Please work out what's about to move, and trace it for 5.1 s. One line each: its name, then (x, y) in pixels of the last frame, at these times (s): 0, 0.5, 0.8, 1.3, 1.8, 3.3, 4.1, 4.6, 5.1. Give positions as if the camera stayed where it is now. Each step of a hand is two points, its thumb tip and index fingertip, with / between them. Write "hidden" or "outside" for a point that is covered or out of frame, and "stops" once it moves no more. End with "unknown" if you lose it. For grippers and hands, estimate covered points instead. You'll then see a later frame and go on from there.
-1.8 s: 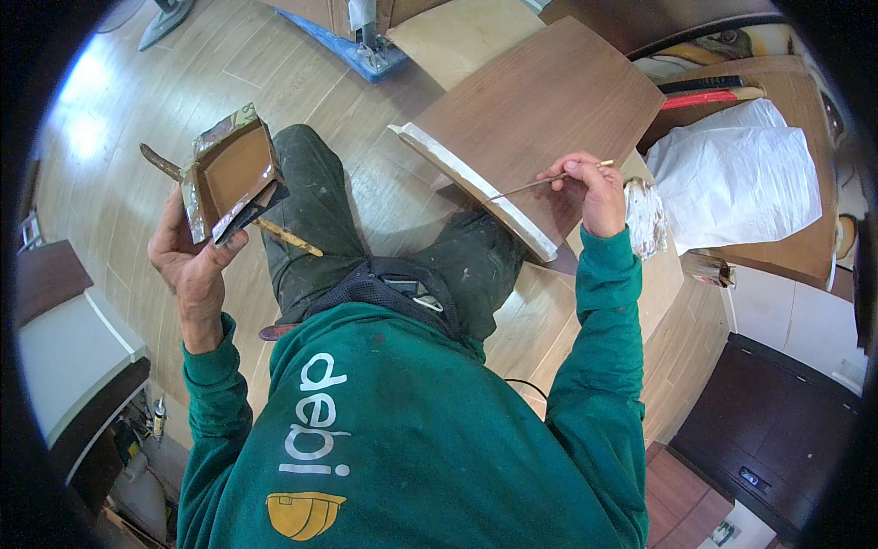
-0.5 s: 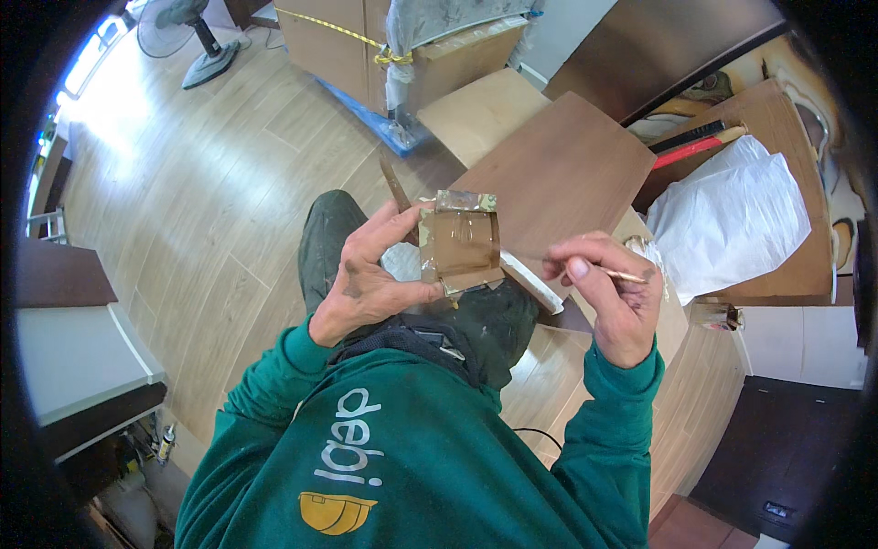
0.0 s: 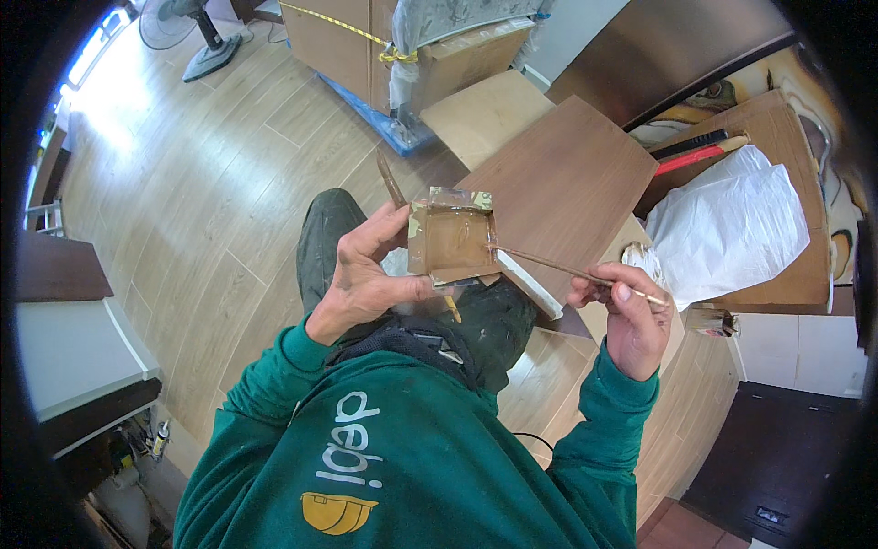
square paint tray with tools held against it: (454, 240) (455, 238) (392, 228) (343, 225) stops
thin wooden paintbrush: (579, 273) (585, 287) (603, 296) (600, 296) (609, 303) (589, 286) (582, 281) stops
left hand: (440, 284)/(437, 205) (442, 287)/(434, 198) (390, 282)/(362, 197) (343, 278)/(306, 205) (345, 276)/(308, 203) (342, 272)/(305, 203) (347, 275)/(312, 203) stops
right hand: (627, 284)/(599, 268) (630, 301)/(605, 283) (629, 291)/(610, 286) (618, 291)/(602, 291) (623, 296)/(609, 297) (606, 277)/(593, 281) (597, 273)/(583, 275) (590, 270)/(575, 271) (590, 274)/(575, 276)

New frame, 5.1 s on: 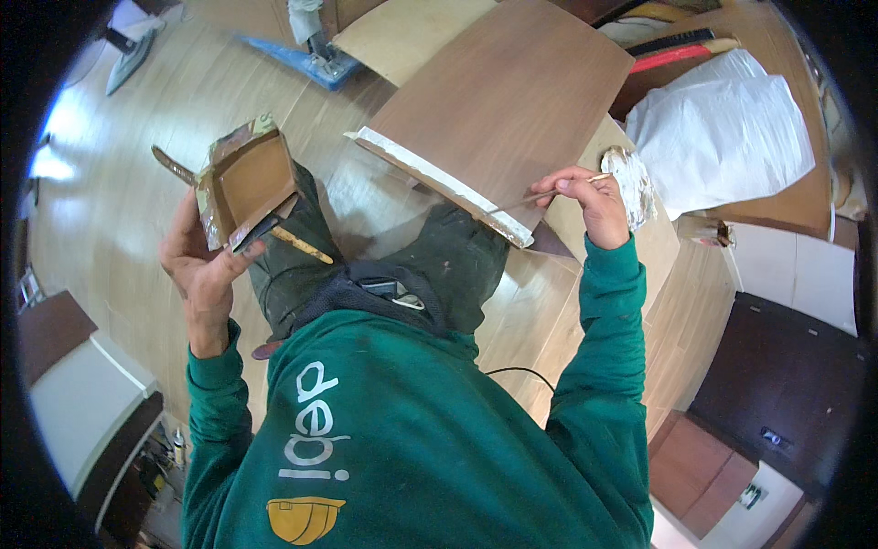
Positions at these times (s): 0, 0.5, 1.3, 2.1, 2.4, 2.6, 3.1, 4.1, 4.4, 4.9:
square paint tray with tools held against it: (248, 181) (252, 142) (265, 159) (340, 166) (336, 167) (347, 164) (457, 152) (347, 99) (289, 100) (232, 102)
thin wooden paintbrush: (550, 192) (636, 325) (514, 294) (521, 309) (518, 306) (516, 301) (640, 325) (389, 72) (338, 83) (280, 79)
left hand: (259, 239)/(213, 172) (243, 192)/(232, 123) (261, 229)/(243, 123) (350, 244)/(305, 124) (343, 244)/(301, 129) (348, 240)/(307, 127) (437, 220)/(436, 108) (323, 178)/(322, 62) (289, 166)/(272, 74) (232, 176)/(207, 86)
right hand: (564, 184)/(547, 187) (672, 330)/(653, 322) (548, 298)/(525, 294) (525, 328)/(523, 309) (525, 326)/(520, 307) (523, 322)/(518, 304) (656, 356)/(658, 335) (558, 135)/(509, 89) (633, 184)/(631, 177) (615, 177)/(629, 186)

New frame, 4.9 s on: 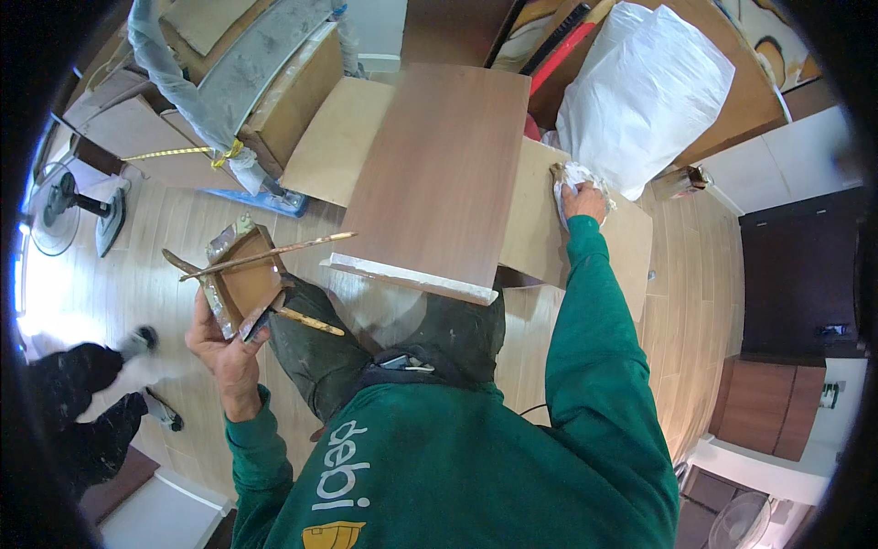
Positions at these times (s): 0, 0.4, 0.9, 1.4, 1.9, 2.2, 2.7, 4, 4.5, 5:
square paint tray with tools held against it: (244, 277) (232, 277) (249, 271) (247, 287) (241, 303) (237, 309) (222, 327) (230, 322) (237, 309) (246, 320)
thin wooden paintbrush: (268, 253) (254, 253) (274, 240) (272, 255) (265, 271) (258, 279) (239, 296) (251, 291) (263, 276) (274, 283)
stained white rag: (579, 187) (579, 199) (569, 341) (459, 372) (439, 343) (423, 339) (412, 335) (457, 345) (572, 319) (610, 248)
left hand: (266, 326)/(220, 268) (251, 326)/(209, 271) (264, 321)/(222, 263) (265, 341)/(212, 280) (261, 356)/(208, 297) (258, 361)/(204, 304) (244, 377)/(192, 323) (255, 371)/(202, 315) (257, 366)/(210, 295) (276, 381)/(214, 298)
right hand: (562, 188)/(579, 188) (598, 189)/(599, 194) (586, 313)/(576, 300) (464, 339)/(449, 340) (448, 306)/(433, 302) (429, 303)/(416, 299) (418, 298)/(405, 294) (465, 313)/(449, 305) (595, 290)/(584, 284) (550, 200)/(548, 194)

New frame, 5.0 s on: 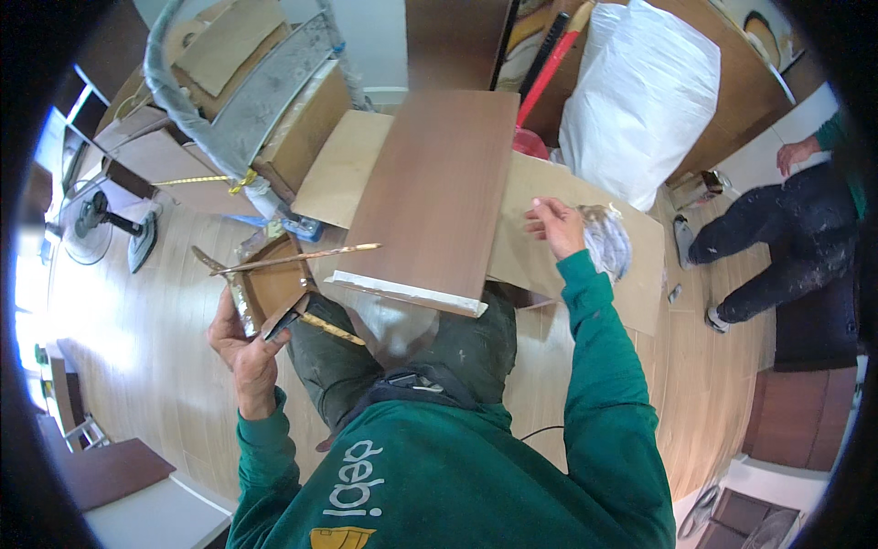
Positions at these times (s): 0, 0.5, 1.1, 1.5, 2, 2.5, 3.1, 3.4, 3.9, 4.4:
square paint tray with tools held against it: (270, 284) (233, 309) (211, 335) (186, 387) (195, 398) (221, 338) (217, 339) (212, 343) (218, 341) (231, 341)
thin wooden paintbrush: (295, 257) (254, 280) (224, 309) (193, 359) (200, 373) (235, 308) (232, 308) (223, 315) (230, 310) (245, 306)
brown wooden cabinet door: (436, 192) (455, 195) (508, 185) (441, 220) (449, 216) (423, 225) stops
strip of white masking tape: (407, 291) (430, 297) (484, 295) (414, 305) (406, 302) (392, 303) (345, 289) (379, 298) (452, 316) (549, 352)
left hand: (287, 331)/(246, 269) (254, 357)/(213, 297) (229, 379)/(196, 327) (203, 428)/(175, 384) (210, 433)/(183, 398) (230, 378)/(199, 339) (235, 383)/(192, 341) (229, 384)/(188, 349) (234, 381)/(197, 343) (243, 385)/(205, 338)
right hand: (536, 205)/(536, 202) (503, 182)/(503, 177) (482, 144)/(509, 136) (365, 183)/(372, 169) (369, 193)/(374, 186) (454, 323)/(455, 268) (350, 290)/(346, 272) (343, 285)/(346, 283) (509, 310)/(505, 307) (618, 364)/(614, 364)

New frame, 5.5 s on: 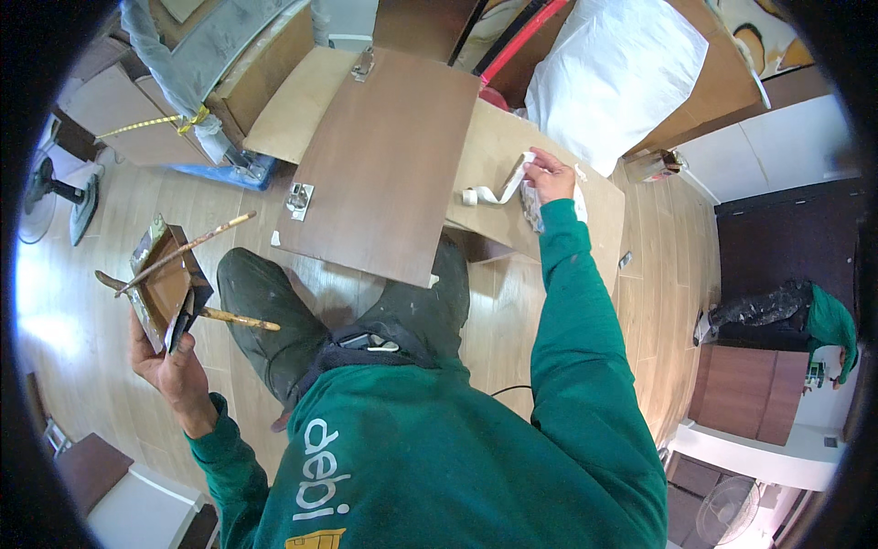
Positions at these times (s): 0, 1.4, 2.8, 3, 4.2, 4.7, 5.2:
stained white rag: (538, 206) (538, 206) (569, 198) (505, 223) (354, 237) (343, 236) (551, 185)
strip of white masking tape: (499, 189) (495, 172) stops
left hand: (179, 336)/(142, 290) (199, 331)/(144, 292) (195, 324)/(143, 282) stops
right hand: (527, 166)/(532, 150) (355, 249)/(335, 244) (580, 197)/(584, 190) (533, 196)/(520, 185) (375, 254)/(345, 241) (361, 256)/(335, 244) (545, 188)/(547, 161)

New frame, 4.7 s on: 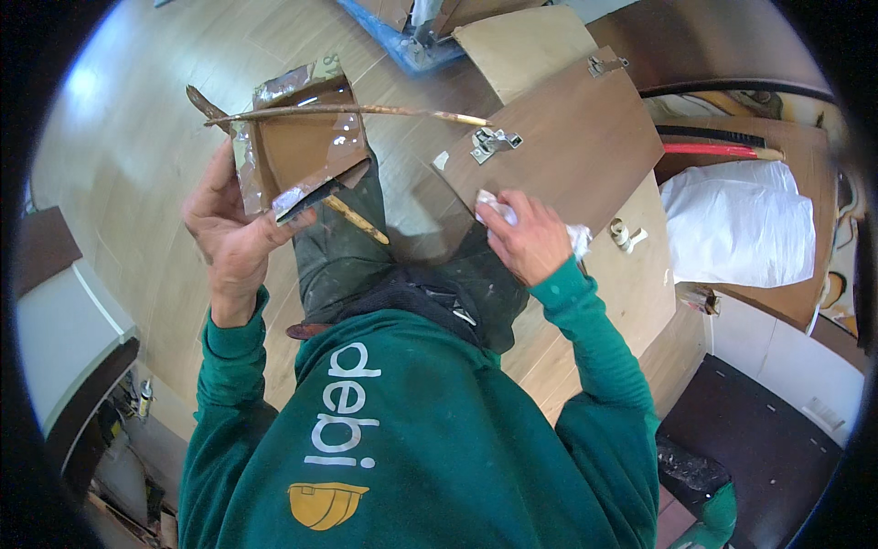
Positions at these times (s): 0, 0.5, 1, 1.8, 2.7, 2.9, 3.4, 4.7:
square paint tray with tools held against it: (305, 141) (324, 147) (469, 206) (526, 261) (418, 197) (304, 181) (305, 168) (323, 169)
thin wooden paintbrush: (348, 108) (385, 119) (520, 190) (580, 260) (614, 299) (564, 314) (554, 307) hidden
stained white rag: (505, 213) (654, 287) (640, 313) stops
left hand: (305, 215)/(248, 125) (329, 224)/(281, 118) (451, 288)/(431, 164) (498, 319)/(506, 199) (405, 272)/(372, 156) (314, 255)/(257, 162) (308, 240)/(255, 153) (321, 240)/(271, 154)
right hand: (499, 236)/(488, 210) (647, 285)/(665, 268) (633, 325)/(641, 312) (648, 307)/(641, 272) (660, 342)/(652, 326) (605, 343)/(598, 332) (587, 334)/(581, 321) unknown

